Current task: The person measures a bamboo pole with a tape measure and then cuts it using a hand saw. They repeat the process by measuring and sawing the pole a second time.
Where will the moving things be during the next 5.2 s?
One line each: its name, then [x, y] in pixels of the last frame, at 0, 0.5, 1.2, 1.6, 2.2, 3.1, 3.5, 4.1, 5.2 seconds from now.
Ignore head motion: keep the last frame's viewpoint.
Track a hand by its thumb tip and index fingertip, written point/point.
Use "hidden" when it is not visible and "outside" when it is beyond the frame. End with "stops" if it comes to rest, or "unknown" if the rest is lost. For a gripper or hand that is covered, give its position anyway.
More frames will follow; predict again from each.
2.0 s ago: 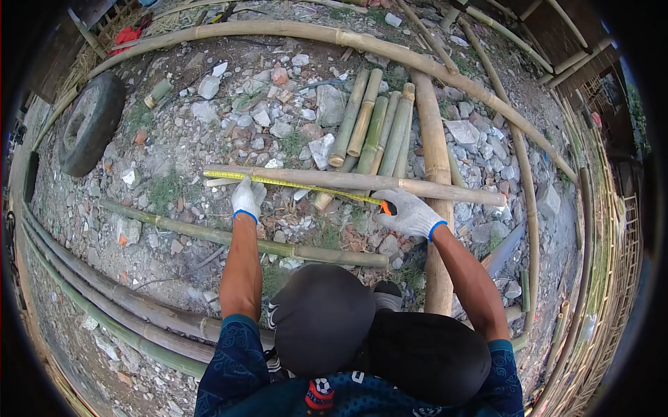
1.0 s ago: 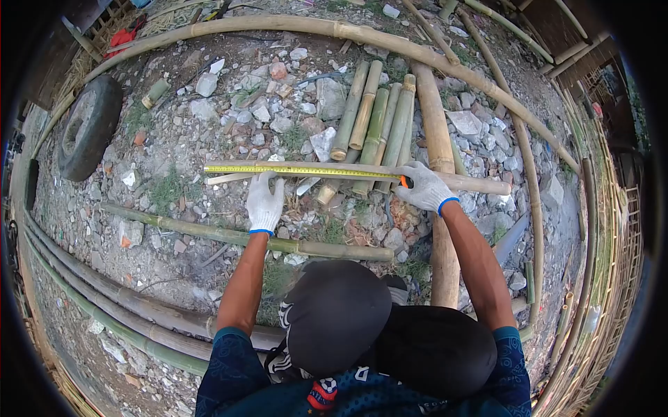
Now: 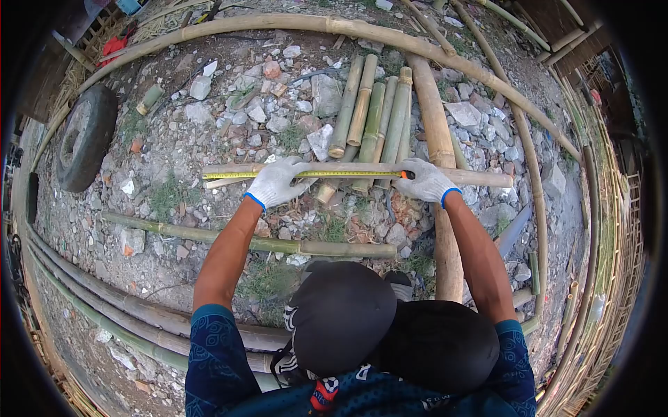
pale dry bamboo pole: [357, 170] [356, 169] [353, 169] [353, 169] [359, 170] [422, 147] [442, 144] [463, 146] [466, 149]
black and orange tape measure: [407, 175] [406, 175] [408, 175] [408, 175] [386, 239] [363, 270] stops
wooden-handled hand saw: [511, 236] [511, 236] [511, 236] [511, 236] [511, 236] [520, 238] [520, 233] [553, 197] [508, 170]
left hand: [304, 186]/[311, 166] [302, 181]/[305, 165] [302, 181]/[304, 168] [303, 181]/[305, 169] [285, 180]/[303, 166] [384, 149]/[406, 141] [411, 144]/[433, 137] [425, 149]/[442, 140] [424, 150]/[439, 141]
right hand: [400, 183]/[398, 166] [400, 182]/[399, 166] [400, 182]/[397, 168] [400, 183]/[398, 168] [380, 248]/[378, 229] [465, 267]/[477, 258] [474, 261]/[485, 259] [495, 264]/[494, 264] [452, 250]/[456, 252]

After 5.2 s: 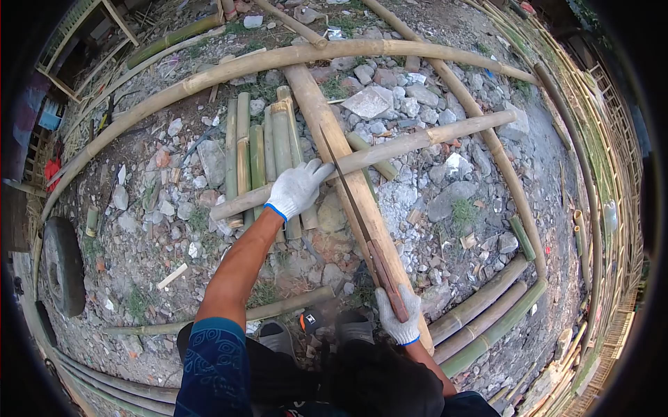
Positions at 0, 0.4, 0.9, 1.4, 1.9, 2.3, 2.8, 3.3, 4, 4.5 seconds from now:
pale dry bamboo pole: [365, 158] [369, 158] [370, 158] [367, 158] [356, 158] [355, 157] [364, 179] [367, 173] [363, 175] [362, 168]
wooden-handled hand saw: [363, 229] [350, 196] [374, 227] [359, 204] [348, 204] [353, 209] [312, 150] [338, 202] [338, 206] [339, 224]
left hand: [314, 186]/[327, 167] [323, 177]/[322, 161] [328, 166]/[319, 168] [328, 162]/[319, 170] [323, 165]/[319, 171] [320, 157]/[315, 163] [329, 177]/[323, 186] [332, 169]/[325, 181] [324, 181]/[320, 190] [320, 175]/[317, 186]
right hand: [376, 293]/[382, 294] [348, 235]/[360, 242] [367, 286]/[376, 289] [369, 278]/[375, 279] [375, 281]/[379, 275] [382, 291]/[386, 283] [352, 237]/[355, 233] [366, 272]/[385, 249] [376, 279]/[384, 256] [375, 289]/[386, 265]

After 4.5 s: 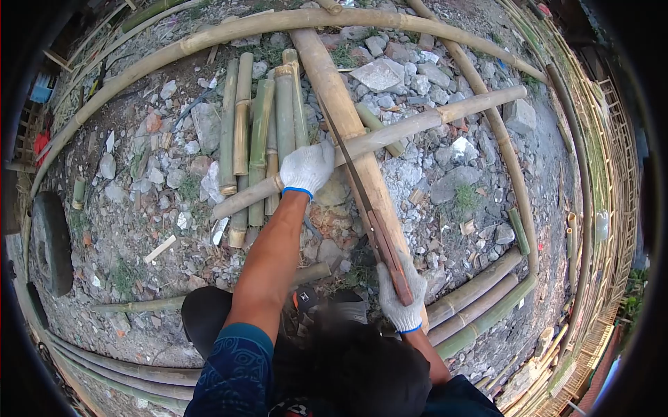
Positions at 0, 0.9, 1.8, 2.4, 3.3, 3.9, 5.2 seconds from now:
pale dry bamboo pole: [371, 142] [366, 144] [375, 163] [367, 163] [359, 157] [361, 158] [355, 150]
wooden-handled hand saw: [366, 205] [360, 196] [345, 178] [361, 204] [340, 158] [384, 259] [343, 166]
left hand: [325, 145]/[320, 156] [323, 148]/[318, 155] [329, 167]/[323, 175] [329, 167]/[324, 176] [325, 164]/[320, 175] [324, 161]/[320, 171] [318, 152]/[312, 163]
right hand: [379, 272]/[391, 247] [379, 259]/[388, 234] [360, 236]/[369, 211] [376, 261]/[383, 241] [354, 213]/[365, 190] [393, 313]/[406, 292] [369, 221]/[374, 204]

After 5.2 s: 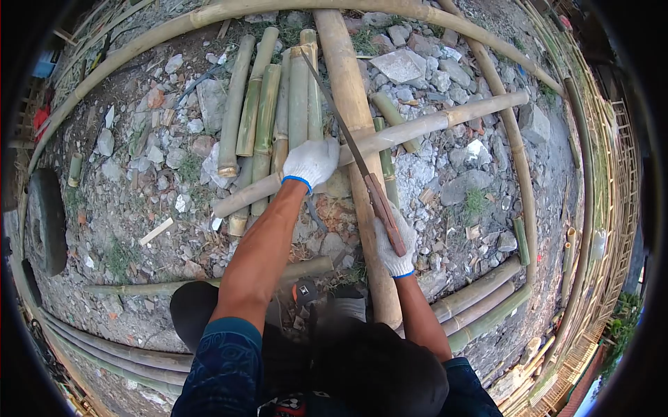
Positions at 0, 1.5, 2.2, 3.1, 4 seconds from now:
pale dry bamboo pole: [372, 143] [382, 146] [375, 147] [391, 139] [390, 142]
wooden-handled hand saw: [357, 158] [368, 193] [360, 163] [362, 185] [357, 163]
left hand: [332, 142]/[324, 152] [346, 158]/[327, 155] [345, 157]/[328, 152] [339, 157]/[319, 159] [341, 154]/[320, 156]
right hand: [380, 220]/[385, 201] [383, 261]/[391, 235] [373, 223]/[383, 203] [377, 253]/[389, 229] [367, 229]/[379, 208]

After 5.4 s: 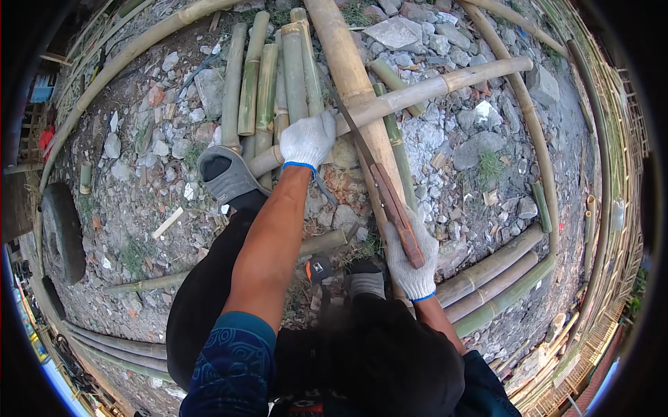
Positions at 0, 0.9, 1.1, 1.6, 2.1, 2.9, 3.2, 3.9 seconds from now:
pale dry bamboo pole: [381, 105] [387, 110] [389, 109] [389, 108] [390, 105] [397, 116] stops
wooden-handled hand saw: [371, 163] [349, 129] [344, 128] [374, 191] [376, 201] [361, 132] [374, 195] [373, 191]
left hand: [328, 114]/[320, 129] [339, 126]/[325, 127] [335, 132]/[324, 125] [340, 121]/[326, 122] [339, 115]/[325, 119] [342, 114]/[326, 131] [343, 113]/[328, 129] [347, 128]/[331, 122]
right hand: [391, 233]/[400, 206] [365, 191]/[378, 163] [366, 191]/[378, 161] [390, 247]/[400, 220] [397, 263]/[407, 237] [373, 199]/[385, 172] [383, 257]/[397, 233] [381, 252]/[397, 229]

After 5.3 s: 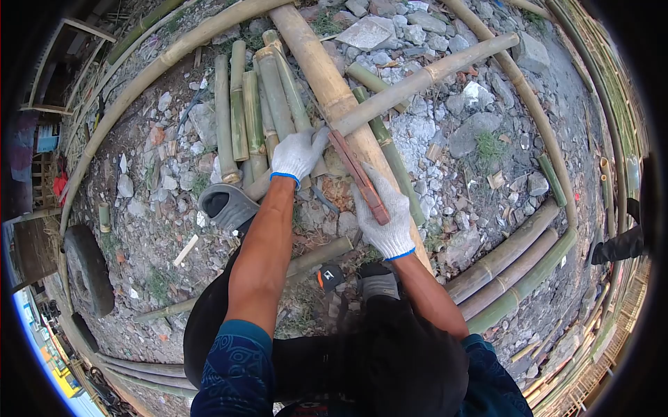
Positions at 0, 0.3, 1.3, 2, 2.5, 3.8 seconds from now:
pale dry bamboo pole: [368, 109] [364, 111] [363, 105] [357, 96] [363, 104] [368, 106]
wooden-handled hand saw: [332, 133] [369, 194] [335, 125] [324, 125] [335, 139] [332, 121]
right hand: [362, 205]/[370, 172] [390, 244]/[399, 217] [360, 182]/[365, 159] [360, 186]/[364, 160] [361, 191]/[367, 167] [357, 174]/[362, 155]

